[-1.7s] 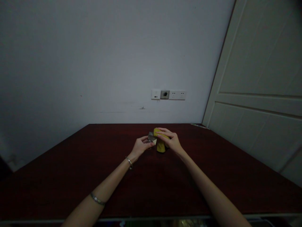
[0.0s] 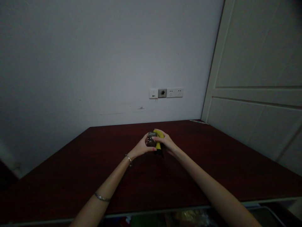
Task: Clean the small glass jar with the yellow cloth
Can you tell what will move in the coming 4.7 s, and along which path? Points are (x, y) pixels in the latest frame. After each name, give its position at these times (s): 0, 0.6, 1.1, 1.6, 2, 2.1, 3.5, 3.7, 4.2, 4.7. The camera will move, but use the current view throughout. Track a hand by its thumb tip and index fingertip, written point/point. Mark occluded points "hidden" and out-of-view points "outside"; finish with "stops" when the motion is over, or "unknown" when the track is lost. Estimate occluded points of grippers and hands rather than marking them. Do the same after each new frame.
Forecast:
right hand: (154, 138)/(154, 130) (154, 136)/(153, 131) (156, 135)/(153, 132) (156, 135)/(154, 131) (156, 136)/(153, 133) (156, 134)/(154, 131) (152, 141)/(148, 139) (153, 138)/(150, 136) stops

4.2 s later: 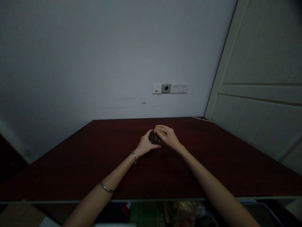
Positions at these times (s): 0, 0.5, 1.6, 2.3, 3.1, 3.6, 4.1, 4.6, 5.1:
left hand: (160, 147)/(154, 130) (161, 148)/(156, 130) (159, 141)/(154, 132) (157, 139)/(152, 131) (159, 142)/(153, 130) (157, 140)/(152, 130) (158, 142)/(153, 129) stops

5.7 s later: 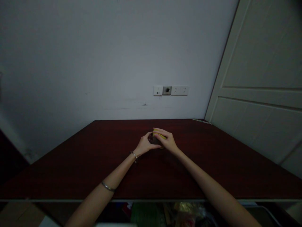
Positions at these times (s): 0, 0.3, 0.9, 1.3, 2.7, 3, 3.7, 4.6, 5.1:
right hand: (156, 135)/(153, 132) (157, 135)/(154, 132) (158, 134)/(156, 131) (161, 129)/(157, 127) (155, 135)/(156, 127) (158, 132)/(156, 128) (159, 133)/(157, 129) (157, 134)/(155, 130) (158, 132)/(156, 129)

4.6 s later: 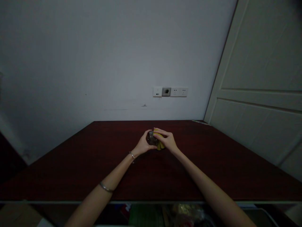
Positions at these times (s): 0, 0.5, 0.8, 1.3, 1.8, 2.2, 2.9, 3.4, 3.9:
yellow cloth: (159, 140) (160, 140) (161, 141) (161, 141) (159, 137) (156, 135) stops

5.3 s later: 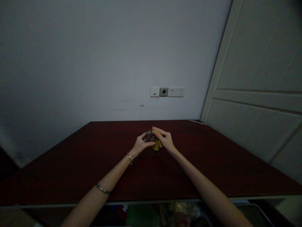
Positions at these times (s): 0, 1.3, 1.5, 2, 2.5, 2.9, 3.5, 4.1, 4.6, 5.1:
yellow cloth: (157, 140) (157, 139) (157, 139) (154, 136) (151, 136) (158, 142) (157, 135) (157, 138) stops
left hand: (155, 143)/(153, 133) (152, 139)/(152, 136) (153, 141)/(152, 135) (154, 145)/(151, 133) (151, 144)/(149, 133) (155, 147)/(152, 135) (152, 138)/(153, 137) (153, 151)/(149, 129) (154, 148)/(150, 131) (156, 147)/(149, 129)
right hand: (155, 133)/(152, 129) (154, 135)/(152, 131) (155, 135)/(152, 131) (151, 139)/(148, 137) (149, 142)/(145, 140) (154, 133)/(152, 131) (150, 143)/(154, 126) (151, 136)/(154, 128) (152, 137)/(152, 128) (156, 131)/(153, 127)

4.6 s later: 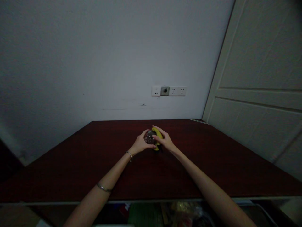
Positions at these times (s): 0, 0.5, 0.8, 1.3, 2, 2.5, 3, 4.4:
yellow cloth: (158, 136) (159, 138) (157, 137) (154, 133) (156, 135) (153, 133) (152, 133) (157, 135)
right hand: (153, 137)/(153, 127) (157, 130)/(155, 126) (155, 134)/(152, 130) (153, 138)/(150, 133) (153, 135)/(151, 131) (152, 138)/(148, 133) (151, 141)/(146, 137) (155, 135)/(152, 130)

